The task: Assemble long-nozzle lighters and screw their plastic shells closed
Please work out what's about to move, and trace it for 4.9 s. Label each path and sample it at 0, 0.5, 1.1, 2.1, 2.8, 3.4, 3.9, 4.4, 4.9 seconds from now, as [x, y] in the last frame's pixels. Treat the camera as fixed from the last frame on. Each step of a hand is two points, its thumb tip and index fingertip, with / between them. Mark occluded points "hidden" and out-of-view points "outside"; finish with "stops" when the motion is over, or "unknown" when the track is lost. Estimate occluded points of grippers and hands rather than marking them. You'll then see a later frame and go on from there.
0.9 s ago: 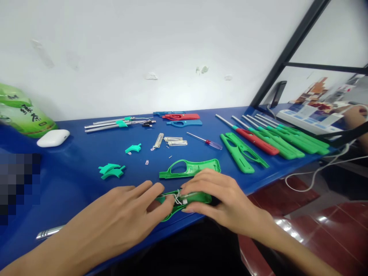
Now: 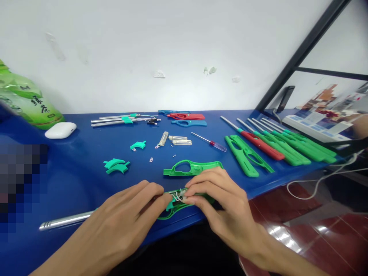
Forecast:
left hand: [147, 207]/[173, 199] [145, 207]/[174, 196] [148, 205]/[173, 200] [162, 207]/[171, 211] [133, 207]/[162, 199] [153, 211]/[170, 210] [153, 211]/[172, 204] unknown
right hand: [187, 194]/[185, 198] [185, 193]/[184, 198] [183, 194]/[183, 200] [189, 205]/[185, 207] [186, 216]/[184, 189] [189, 215]/[186, 192] [188, 214]/[186, 191] [190, 211]/[173, 195] [190, 211]/[171, 195]

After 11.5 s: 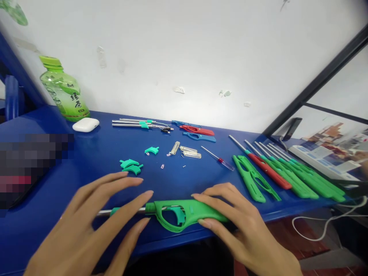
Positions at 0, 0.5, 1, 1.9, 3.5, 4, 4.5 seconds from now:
green long-nozzle lighter body: [183, 215] [184, 216] [184, 216] [183, 216] [190, 216] [190, 209] [182, 202]
right hand: [203, 219]/[193, 198] [201, 220]/[191, 200] [202, 219]/[186, 201] [201, 225]/[184, 203] [206, 221]/[192, 200] [202, 213]/[198, 201] [204, 212]/[189, 203]

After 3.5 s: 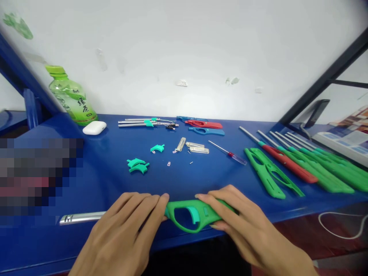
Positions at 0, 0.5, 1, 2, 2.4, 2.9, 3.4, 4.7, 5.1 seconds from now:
green long-nozzle lighter body: [198, 215] [198, 207] [190, 200] [182, 199] [181, 198] [182, 197] [179, 196] [186, 196] [185, 196]
tiny silver screw: [191, 163] [191, 163] [191, 163] [192, 165] [215, 176] [216, 175] [219, 172] [208, 187] [209, 188]
right hand: [216, 220]/[200, 198] [212, 211]/[207, 199] [214, 210]/[197, 201] [195, 161]/[195, 165] [217, 173]/[215, 169] [220, 173]/[211, 176] [221, 170]/[213, 167] [214, 187]/[208, 191] [222, 189]/[209, 192]

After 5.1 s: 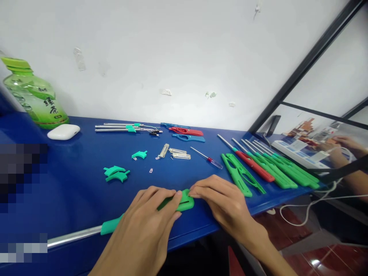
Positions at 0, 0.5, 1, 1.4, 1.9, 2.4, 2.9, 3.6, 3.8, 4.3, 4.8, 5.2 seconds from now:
small screwdriver with red and clear handle: [208, 159] [208, 159] [208, 159] [208, 159] [208, 159] [208, 159] [208, 159] [208, 159] [208, 159] [208, 159] [208, 159] [224, 153]
right hand: [202, 193]/[189, 197] [198, 194]/[190, 198] [192, 194]/[184, 196] [187, 191]/[187, 197] [195, 201]/[187, 198] [193, 204]/[188, 201] [194, 204]/[185, 193] [194, 206]/[188, 201] [193, 207]/[187, 202] [193, 202]/[186, 200] [213, 162]/[209, 154] [234, 156]/[235, 143]

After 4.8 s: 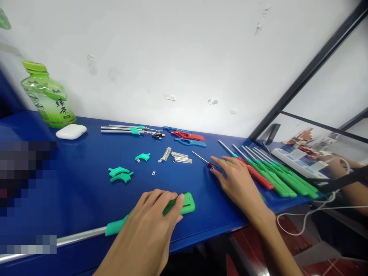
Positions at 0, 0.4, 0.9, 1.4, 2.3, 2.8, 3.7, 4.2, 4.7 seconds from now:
small screwdriver with red and clear handle: [209, 164] [226, 159] [217, 182] [212, 184] [204, 213] [199, 224] [209, 179] [206, 183] [207, 184]
right hand: [214, 167]/[211, 159] [235, 162]/[237, 150] [224, 172]/[229, 165] [217, 179]/[223, 171] [209, 211]/[203, 221] [194, 226]/[193, 225] [210, 172]/[212, 155] [214, 177]/[203, 159] [209, 181]/[214, 159]

